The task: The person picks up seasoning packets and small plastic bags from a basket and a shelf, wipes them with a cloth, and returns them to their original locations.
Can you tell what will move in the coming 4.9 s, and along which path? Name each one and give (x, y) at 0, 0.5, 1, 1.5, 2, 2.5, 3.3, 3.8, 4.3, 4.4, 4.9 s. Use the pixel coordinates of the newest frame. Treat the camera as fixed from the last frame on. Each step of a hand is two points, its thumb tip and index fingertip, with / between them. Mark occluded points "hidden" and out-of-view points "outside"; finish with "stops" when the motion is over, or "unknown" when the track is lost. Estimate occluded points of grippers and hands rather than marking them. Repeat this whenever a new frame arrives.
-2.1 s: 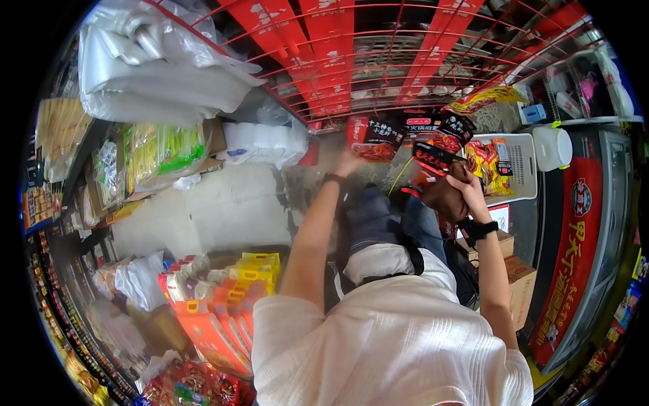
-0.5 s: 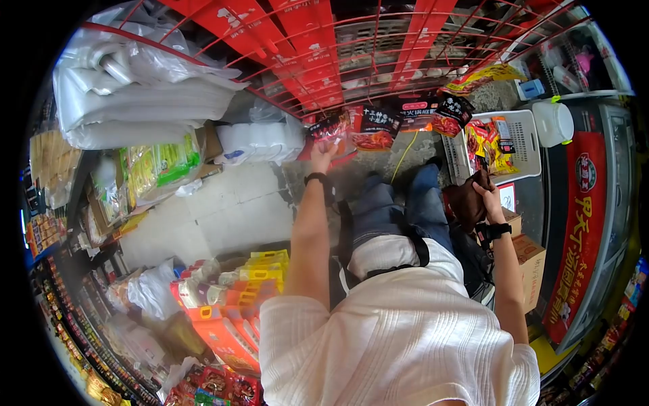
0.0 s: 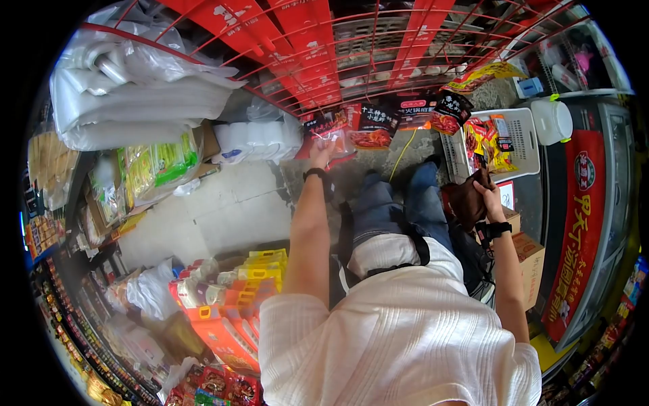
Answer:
brown cloth: (467, 201) (479, 207) (474, 193) (489, 193) (487, 193) (492, 193) (493, 194) (493, 194) hidden hidden hidden
black and red clear-window seasoning packet: hidden hidden (470, 168) (470, 168) (469, 167) (472, 168) (515, 163) (445, 170) (405, 177) (400, 175) (399, 172)
black and red clear-window seasoning packet: hidden hidden hidden hidden hidden hidden (534, 170) (459, 186) (415, 195) (408, 193) (403, 189)
left hand: (334, 141)/(327, 140) (340, 145)/(341, 143) (447, 164)/(452, 162) (488, 163)/(494, 165) (478, 161)/(482, 165) (482, 165)/(482, 166) (529, 144)/(527, 141) (440, 142)/(439, 140) (383, 156)/(378, 152) (375, 155)/(373, 153) (330, 174)/(356, 164)
right hand: (476, 182)/(476, 178) (494, 194)/(495, 192) (492, 188)/(489, 190) (502, 195)/(504, 195) (499, 195)/(503, 193) (504, 196)/(508, 195) (541, 169)/(541, 161) (489, 176)/(488, 146) (426, 186)/(430, 182) (418, 178)/(425, 177) (418, 156)/(423, 161)

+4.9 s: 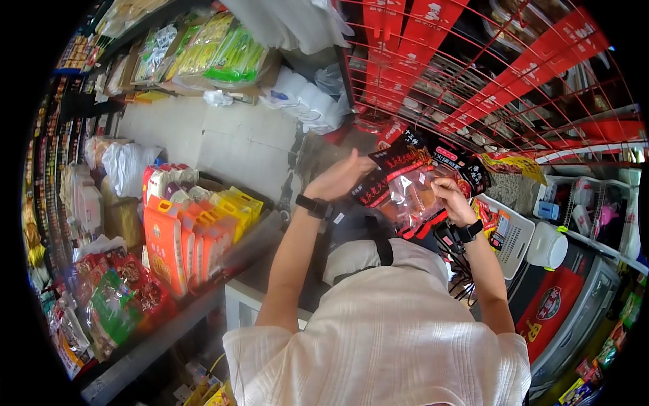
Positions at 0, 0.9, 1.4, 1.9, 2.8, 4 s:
black and red clear-window seasoning packet: (408, 189) (343, 184) (347, 169) (376, 138) (378, 140) (378, 133)
black and red clear-window seasoning packet: (405, 200) (339, 193) (320, 198) (301, 208) (306, 201) (305, 201)
left hand: (361, 150)/(383, 159) (317, 187)/(315, 180) (317, 193)/(312, 186) (284, 211)/(279, 207) (291, 203)/(284, 198) (290, 203)/(284, 198)
right hand: (430, 185)/(431, 191) (365, 179)/(369, 189) (359, 175)/(365, 183) (385, 142)/(387, 143) (390, 152)/(391, 150) (387, 148)/(390, 153)

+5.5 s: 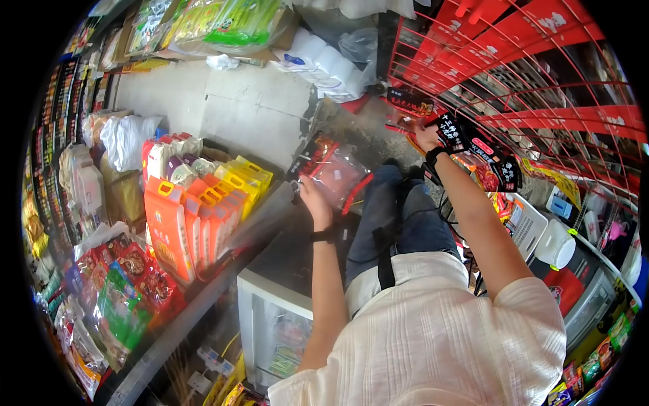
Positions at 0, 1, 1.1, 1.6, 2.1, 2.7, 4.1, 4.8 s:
black and red clear-window seasoning packet: (335, 175) (404, 115) (401, 115) (407, 117) stops
black and red clear-window seasoning packet: hidden hidden hidden hidden hidden (494, 245) (498, 239) (558, 319)
black and red clear-window seasoning packet: hidden hidden hidden hidden hidden hidden (496, 240) (555, 276)
left hand: (302, 176)/(313, 171) (342, 172)/(344, 164) (340, 173)/(343, 165) (348, 161)/(352, 156) (474, 178)/(480, 179) (517, 251)/(510, 252) (506, 222)/(505, 220) (561, 271)/(559, 266)
right hand: (413, 123)/(431, 126) (416, 102)/(419, 104) (414, 100)/(418, 103) (426, 129)/(438, 133) (475, 253)/(473, 252) (481, 245)/(481, 243) (492, 240)/(493, 243) (556, 324)/(566, 319)

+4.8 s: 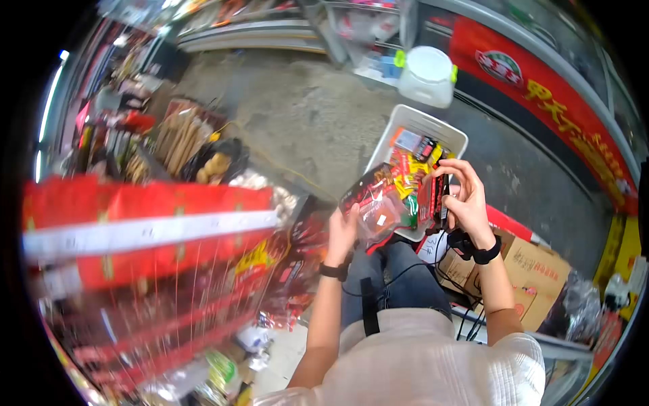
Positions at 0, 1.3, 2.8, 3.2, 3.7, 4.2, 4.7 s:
black and red clear-window seasoning packet: (434, 199) (272, 325) (282, 318) stops
black and red clear-window seasoning packet: (374, 207) (266, 341) (288, 385) (284, 383) (289, 379) (283, 362) (282, 343)
left hand: (359, 207)/(359, 203) (250, 334)/(253, 324) (291, 394)/(295, 388) (286, 392)/(291, 386) (292, 386)/(296, 380) (280, 369)/(284, 364) (284, 352)/(287, 352)
right hand: (444, 202)/(440, 165) (240, 318)/(234, 311) (258, 320)/(257, 314) (261, 321)/(258, 316) (265, 322)/(258, 319) (281, 359)/(280, 356) (272, 334)/(273, 330)

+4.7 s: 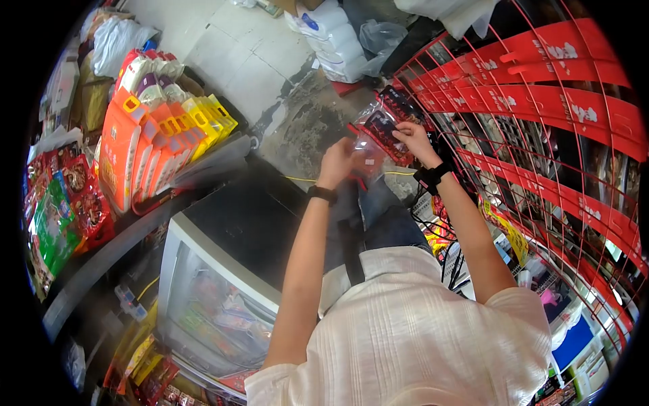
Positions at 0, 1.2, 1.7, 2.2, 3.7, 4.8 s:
black and red clear-window seasoning packet: (372, 145) (382, 123) (379, 124) (374, 128) (424, 110) (443, 91)
left hand: (361, 151)/(353, 147) (369, 131)/(353, 124) (367, 133)/(349, 131) (354, 130)/(356, 136) (446, 78)/(445, 77) (387, 141)/(381, 126)
right hand: (391, 132)/(393, 130) (404, 107)/(407, 103) (407, 120)/(411, 108) (396, 135)/(397, 131) (469, 114)/(470, 114) (403, 194)/(404, 189)

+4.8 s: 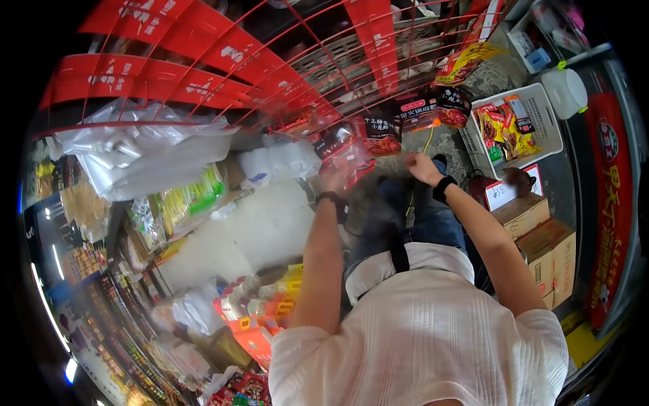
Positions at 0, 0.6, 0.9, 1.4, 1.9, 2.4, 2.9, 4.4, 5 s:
black and red clear-window seasoning packet: (345, 154) (339, 154) (306, 152) (304, 147) (287, 139) hidden hidden hidden hidden
yellow and red seasoning packet: hidden hidden hidden hidden (482, 123) (482, 123) (482, 123) (490, 123) (499, 119)
left hand: (352, 166)/(343, 164) (329, 171)/(325, 178) (284, 159)/(280, 159) (271, 139)/(269, 140) (331, 157)/(328, 159) (480, 127)/(482, 126) (502, 122)/(501, 119) (500, 120)/(497, 115) (509, 122)/(508, 122)
right hand: (408, 165)/(405, 162) (344, 126)/(348, 111) (292, 126)/(304, 131) (288, 120)/(300, 129) (382, 124)/(385, 121) (517, 155)/(514, 152) (515, 154)/(513, 154) (510, 156)/(513, 157) (518, 179)/(522, 176)

